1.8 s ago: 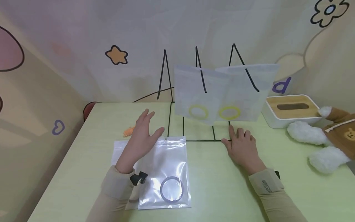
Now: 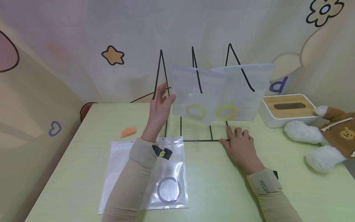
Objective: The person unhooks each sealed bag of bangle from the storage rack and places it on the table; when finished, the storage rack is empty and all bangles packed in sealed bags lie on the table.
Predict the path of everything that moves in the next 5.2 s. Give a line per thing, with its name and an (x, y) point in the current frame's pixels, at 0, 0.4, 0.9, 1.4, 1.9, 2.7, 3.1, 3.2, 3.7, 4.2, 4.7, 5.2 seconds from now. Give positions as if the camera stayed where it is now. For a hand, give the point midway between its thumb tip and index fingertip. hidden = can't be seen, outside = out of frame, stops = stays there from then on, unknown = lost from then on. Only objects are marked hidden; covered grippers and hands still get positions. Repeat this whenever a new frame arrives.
sealed bag with pale green bangle: (196, 95) (196, 95) (197, 94) (196, 95) (195, 97) (195, 98) (194, 100) (194, 101) (194, 102) (195, 105) (195, 109) (196, 113)
left hand: (173, 90) (175, 90) (175, 91) (176, 91) (181, 94) (184, 94) (184, 95) (184, 95) (184, 96) (185, 98) (186, 100) (186, 103)

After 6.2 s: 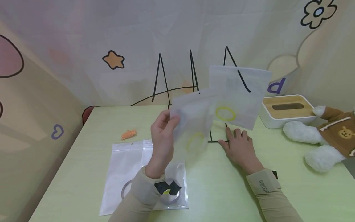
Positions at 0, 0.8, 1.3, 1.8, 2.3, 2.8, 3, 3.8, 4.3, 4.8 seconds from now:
sealed bag with pale green bangle: (192, 125) (193, 138) (193, 139) (199, 156) (208, 169) (209, 171) (209, 171) (208, 176) stops
left hand: (181, 114) (182, 124) (180, 124) (184, 135) (186, 146) (189, 164) (190, 165) (188, 160) (165, 127) (166, 126)
right hand: (222, 132) (222, 132) (222, 132) (223, 132) (224, 131) (223, 132) (223, 132) (226, 135) (236, 136) (255, 97)

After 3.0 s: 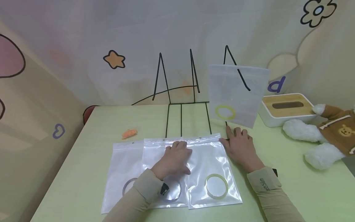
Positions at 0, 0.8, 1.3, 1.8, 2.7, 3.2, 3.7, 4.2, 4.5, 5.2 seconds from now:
left hand: (190, 163) (189, 159) (166, 126) (167, 125) (172, 129) (172, 132) (172, 131) unknown
right hand: (223, 131) (226, 134) (236, 135) (255, 96) (260, 87) (256, 88) (250, 88) (253, 86) (256, 85) (252, 87)

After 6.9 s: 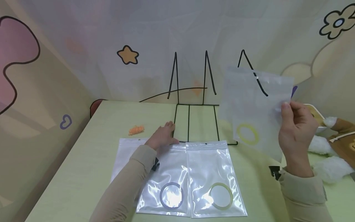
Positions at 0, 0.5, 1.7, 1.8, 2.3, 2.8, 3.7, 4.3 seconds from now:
sealed bag with yellow bangle: (259, 113) (262, 119) (271, 138) (270, 141) (269, 159) (266, 162) (262, 179) (262, 186)
right hand: (278, 103) (280, 108) (296, 123) (297, 125) (296, 142) (286, 141) (271, 156) (279, 147)

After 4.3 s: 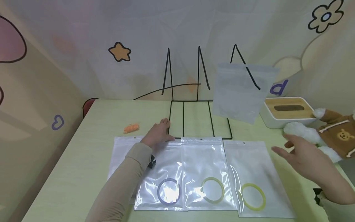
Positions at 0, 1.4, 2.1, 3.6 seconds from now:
empty translucent zip bag: (242, 93) (243, 94) (246, 98) (259, 114)
right hand: (272, 139) (266, 83) (268, 83) (279, 89)

